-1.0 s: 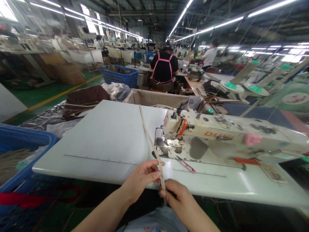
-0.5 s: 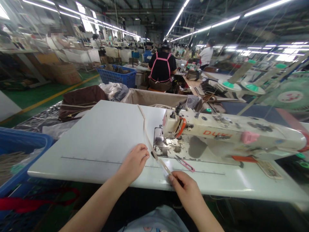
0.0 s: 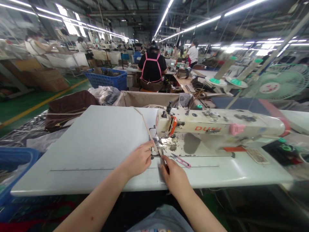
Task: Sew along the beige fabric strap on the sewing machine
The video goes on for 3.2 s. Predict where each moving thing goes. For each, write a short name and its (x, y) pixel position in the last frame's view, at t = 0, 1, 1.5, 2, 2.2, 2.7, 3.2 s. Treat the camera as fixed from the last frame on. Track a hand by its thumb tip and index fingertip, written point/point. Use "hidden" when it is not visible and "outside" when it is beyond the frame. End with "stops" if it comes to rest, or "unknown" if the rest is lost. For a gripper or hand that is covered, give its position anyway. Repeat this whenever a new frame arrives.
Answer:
beige fabric strap: (154, 142) (148, 130) (148, 129) (148, 129) (148, 130) (145, 131) (144, 131)
left hand: (149, 156)/(152, 160) (155, 148)/(160, 142) (155, 146)/(158, 141) (155, 147)/(159, 142) stops
right hand: (163, 164)/(161, 156) (161, 155)/(160, 149) (162, 155)/(161, 148) (163, 154)/(162, 148) (162, 154)/(161, 144) stops

